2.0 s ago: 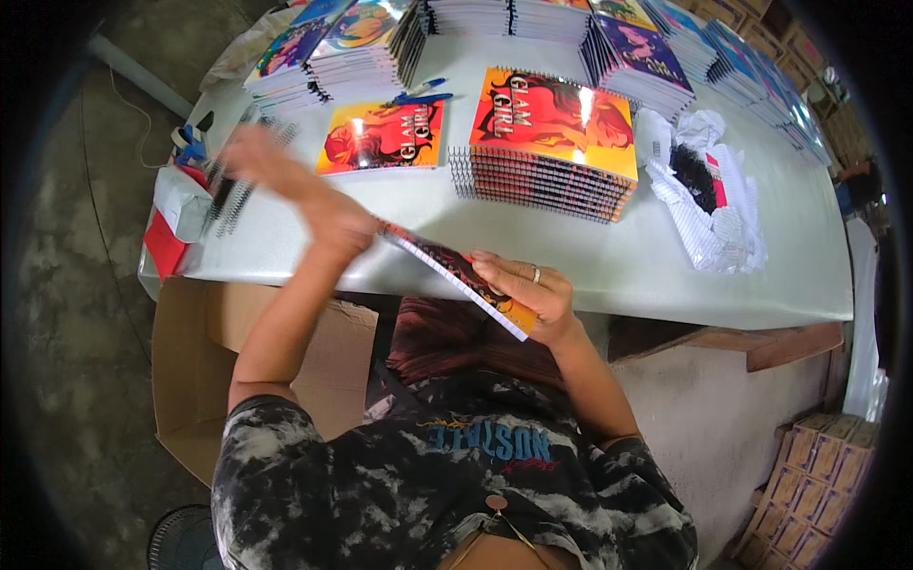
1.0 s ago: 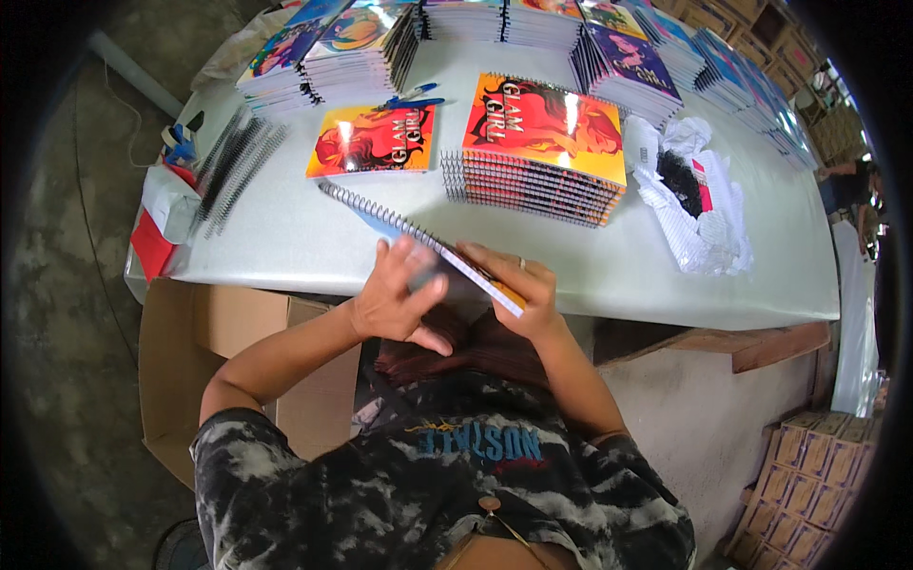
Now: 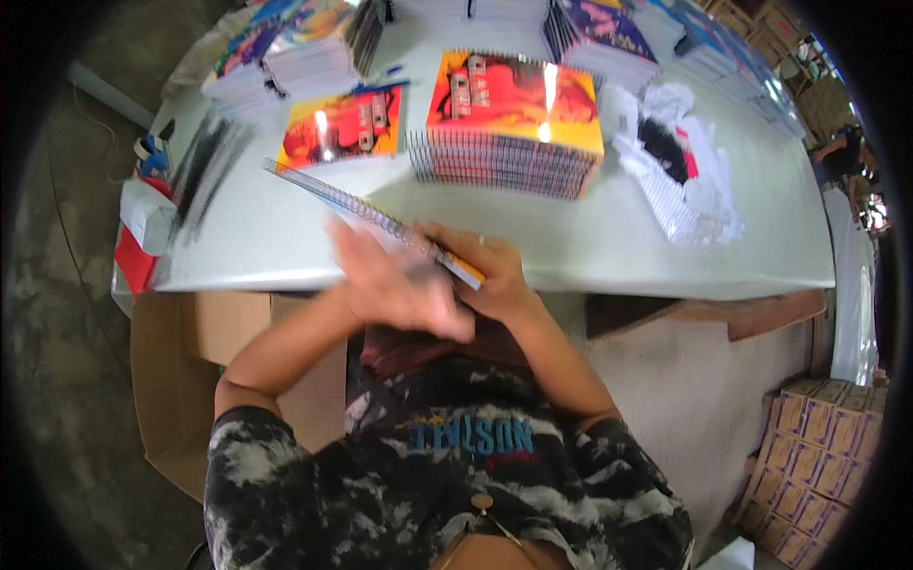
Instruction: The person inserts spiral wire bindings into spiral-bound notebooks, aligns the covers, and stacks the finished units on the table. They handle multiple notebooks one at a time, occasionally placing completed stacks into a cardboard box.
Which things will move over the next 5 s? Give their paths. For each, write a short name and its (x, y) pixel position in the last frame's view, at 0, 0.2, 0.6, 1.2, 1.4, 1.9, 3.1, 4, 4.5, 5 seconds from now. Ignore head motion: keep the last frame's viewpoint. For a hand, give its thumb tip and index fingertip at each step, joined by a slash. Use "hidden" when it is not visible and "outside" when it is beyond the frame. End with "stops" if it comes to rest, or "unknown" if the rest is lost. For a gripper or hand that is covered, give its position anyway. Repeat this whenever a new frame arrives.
orange Glam Girl notebook: (382, 224) (380, 221) (398, 216) (473, 276) (471, 263) (468, 269) (509, 90) stops
orange Glam Girl notebook: (340, 128) (340, 128) (340, 128) (340, 128) (340, 128) (340, 128) (336, 128) (428, 208) (443, 201) (455, 199)
black spiral wire coil: (357, 205) (380, 207) (402, 206) (509, 213) (500, 199) (510, 234) (495, 133) stops
left hand: (467, 333)/(441, 243) (465, 348)/(446, 247) (477, 342)/(426, 248) (426, 205)/(438, 190) (435, 204)/(449, 190) (437, 219)/(436, 182) (361, 159)/(354, 135) (380, 229)/(370, 203) (215, 211)/(203, 211) (214, 174)/(217, 152)
right hand: (445, 262)/(425, 219) (440, 266)/(428, 221) (438, 277)/(429, 224) (471, 208)/(469, 190) (477, 209)/(478, 195) (468, 228)/(482, 209) (560, 192)/(592, 167) (482, 217)/(490, 196) (511, 207)/(506, 182) (522, 210)/(519, 183)

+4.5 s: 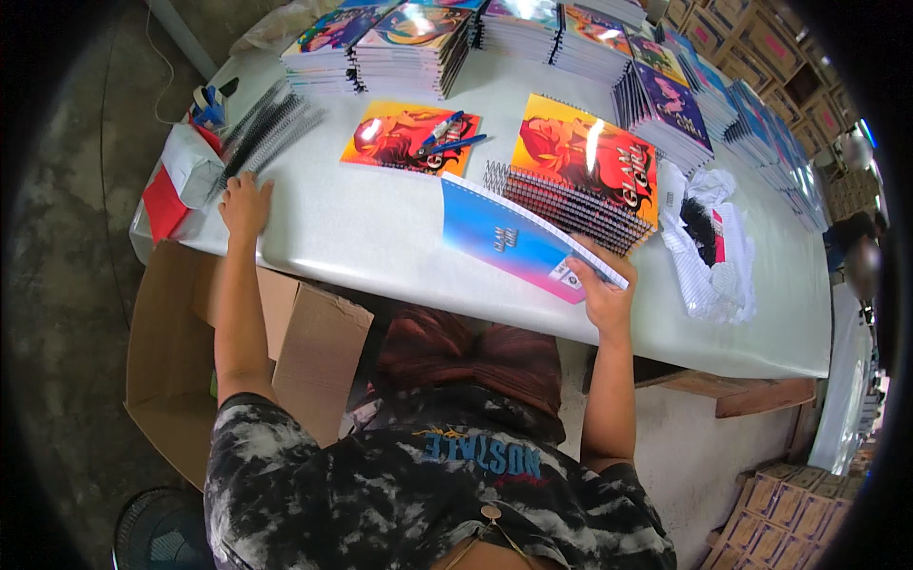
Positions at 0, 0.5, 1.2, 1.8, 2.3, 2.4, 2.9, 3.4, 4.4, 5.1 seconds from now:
orange Glam Girl notebook: (519, 242) (528, 243) (539, 241) (537, 243) (536, 251) (533, 253) (505, 274) (484, 295) (482, 278) (458, 264)
black spiral wire coil: (264, 154) (278, 146) (435, 182) (443, 167) (456, 188) (452, 182) (372, 182) (401, 218) (415, 218) (430, 237)
black spiral wire coil: hidden (319, 149) (354, 136) stops
left hand: (267, 184)/(254, 179) (285, 147)/(292, 127) (447, 183)/(441, 191) (458, 180)/(466, 161) (459, 201)/(465, 172) (468, 197)/(475, 143) (455, 300)/(433, 207) (448, 285)/(385, 171) (470, 352)/(483, 296) (469, 357)/(489, 270)
right hand: (569, 261)/(570, 238) (576, 265)/(579, 241) (576, 266)/(582, 239) (579, 269)/(581, 245) (570, 277)/(570, 253) (566, 281)/(566, 257) (533, 304)/(535, 280) (518, 322)/(516, 299) (513, 314)/(514, 288) (499, 303)/(493, 270)

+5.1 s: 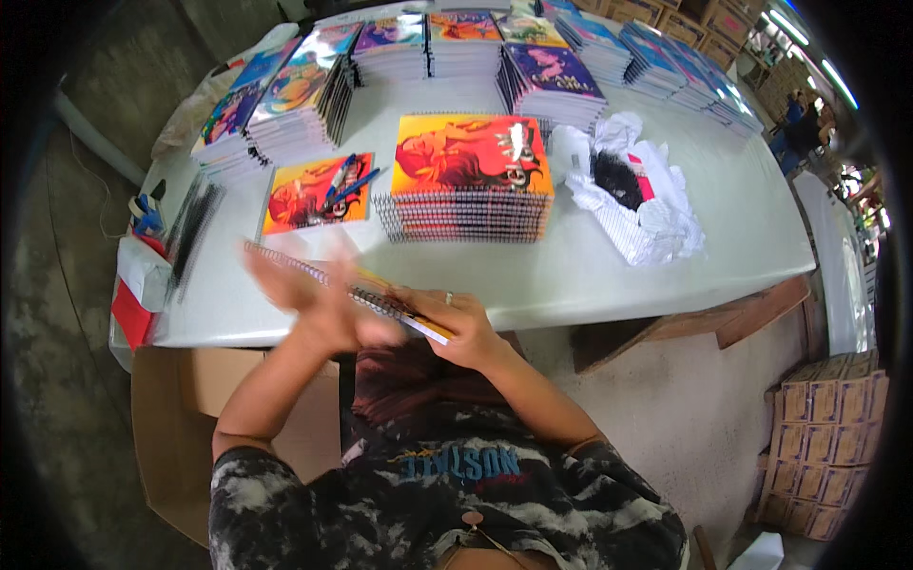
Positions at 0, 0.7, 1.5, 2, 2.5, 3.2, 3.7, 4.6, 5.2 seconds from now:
orange Glam Girl notebook: (368, 296) (347, 283) (428, 325) (479, 128) (469, 151) stops
orange Glam Girl notebook: (318, 192) (318, 192) (318, 192) (318, 192) (318, 192) (318, 188) (318, 247) (347, 261) (401, 250)
black spiral wire coil: (335, 281) (333, 274) (453, 289) (469, 72) (464, 111) stops
black spiral wire coil: (265, 204) (265, 204) (265, 204) (265, 204) (265, 204) (265, 204) (265, 204) (265, 204) (297, 227)
left hand: (411, 375)/(394, 292) (449, 364)/(408, 277) (409, 280)/(409, 276) (402, 120)/(378, 110) (381, 162)/(381, 178) (344, 192)/(315, 172) (336, 265)/(317, 219) (283, 277)/(287, 235) (313, 263)/(315, 239)
right hand: (419, 318)/(397, 292) (410, 315)/(396, 277) (427, 292)/(433, 278) (576, 162)/(584, 142) (543, 179)/(552, 170) (530, 204)/(564, 187) (342, 351)/(323, 300) (408, 262)/(405, 249) (461, 251)/(454, 223)

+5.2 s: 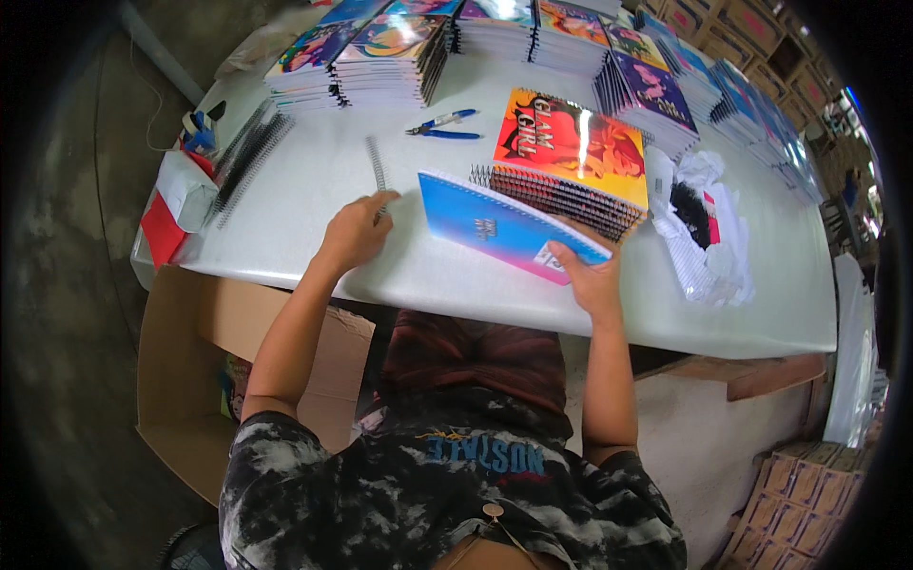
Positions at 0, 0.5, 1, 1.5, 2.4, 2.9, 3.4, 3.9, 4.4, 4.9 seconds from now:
orange Glam Girl notebook: (502, 231) (520, 224) (519, 226) (510, 236) (471, 278) (484, 268) (498, 258) (496, 261) (482, 286) (465, 294)
black spiral wire coil: (378, 175) (419, 172) (365, 200) (373, 203) (350, 186) (370, 209) (383, 197) (412, 190) (379, 211) (341, 207)
left hand: (384, 216)/(390, 192) (411, 170)/(417, 188) (414, 139)/(409, 176) (426, 177)/(440, 151) (426, 289)/(375, 194) (413, 224)/(404, 171) (393, 180)/(388, 200) (436, 217)/(439, 149) (442, 329)/(417, 236) (447, 315)/(404, 215)
right hand: (551, 247)/(551, 217) (564, 241)/(565, 213) (562, 244)/(558, 218) (549, 265)/(545, 235) (505, 309)/(503, 278) (535, 290)/(528, 265) (549, 277)/(547, 251) (541, 286)/(534, 260) (515, 314)/(515, 285) (500, 318)/(500, 289)

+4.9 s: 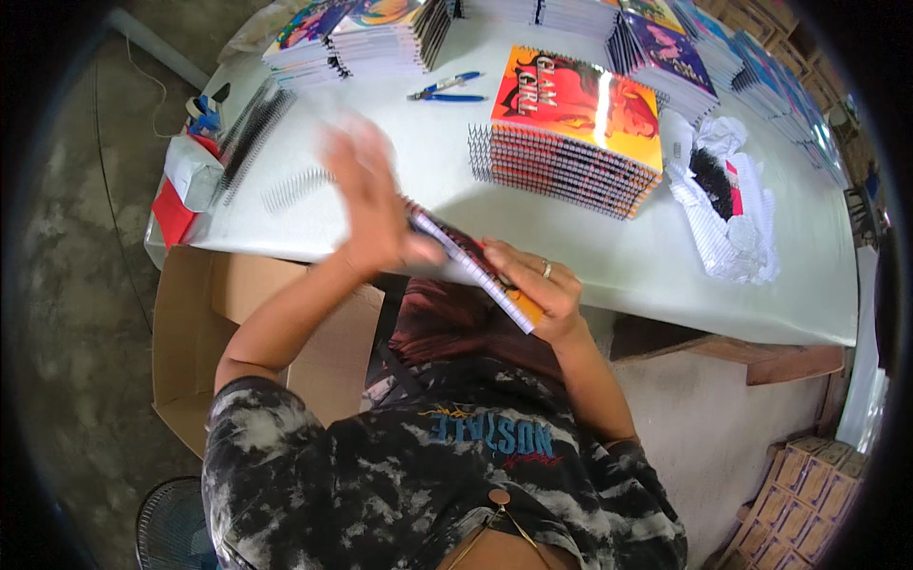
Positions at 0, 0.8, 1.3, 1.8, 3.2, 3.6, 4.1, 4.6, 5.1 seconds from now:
orange Glam Girl notebook: (459, 259) (443, 260) (436, 229) (418, 223) (510, 203) (577, 97) (578, 102) (555, 95) (555, 95)
black spiral wire coil: (331, 177) (369, 210) (402, 194) (397, 199) (580, 252) (558, 130) (561, 136) (520, 133) (520, 133)
left hand: (444, 282)/(393, 179) (432, 287)/(362, 183) (475, 336)/(470, 263) (502, 317)/(501, 254) (413, 172)/(381, 132) (504, 87)/(490, 81) (495, 96)/(479, 96) (234, 355)/(234, 358) (262, 365)/(267, 357)
right hand: (497, 284)/(496, 254) (474, 287)/(471, 250) (478, 258)/(471, 222) (463, 271)/(462, 224) (600, 191)/(630, 170) (647, 153)/(665, 151) (650, 152)/(671, 144) (580, 238)/(619, 217) (587, 234)/(616, 214)

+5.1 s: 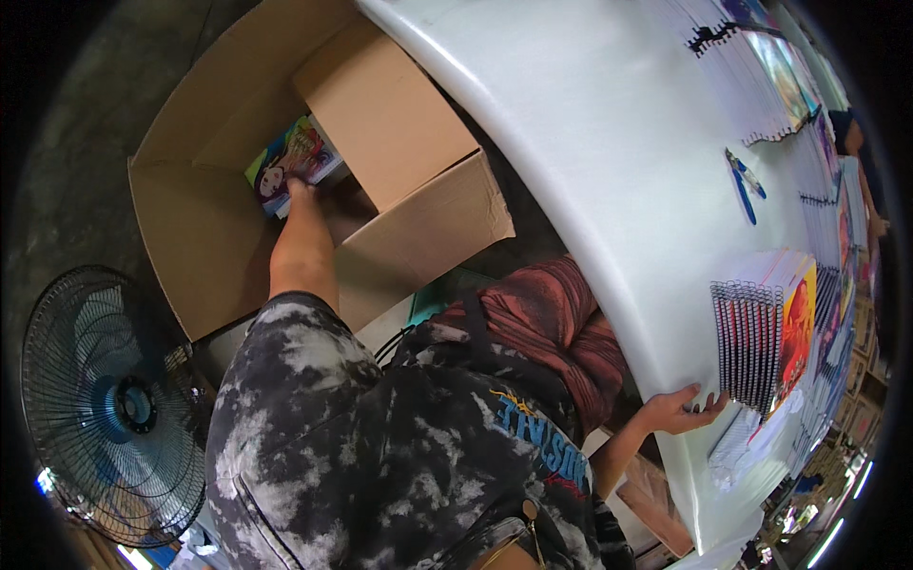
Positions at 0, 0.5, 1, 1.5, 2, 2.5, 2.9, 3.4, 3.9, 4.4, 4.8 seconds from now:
bunch of green and purple unbound notebooks: (291, 165) (290, 156) (307, 175) (298, 157) (302, 157) (308, 158) (306, 158) (317, 146) (313, 142) (307, 157) (240, 112)
left hand: (284, 164)/(295, 158) (260, 155)/(283, 159) (297, 178)/(307, 169) (268, 154)/(279, 151) (265, 156)/(276, 146) (288, 158)/(300, 158) (312, 146)/(321, 142) (332, 128)/(342, 128) (333, 131)/(341, 134) (333, 135)/(343, 134) (171, 156)/(185, 133)
right hand: (702, 385)/(724, 393) (700, 386)/(721, 389) (701, 389)/(717, 393) (700, 382)/(718, 380) (701, 382)/(710, 377) (702, 382)/(708, 376) (701, 383)/(708, 375) (701, 381)/(707, 373) (700, 381)/(706, 371) (695, 376)/(702, 365) (688, 386)/(699, 379)

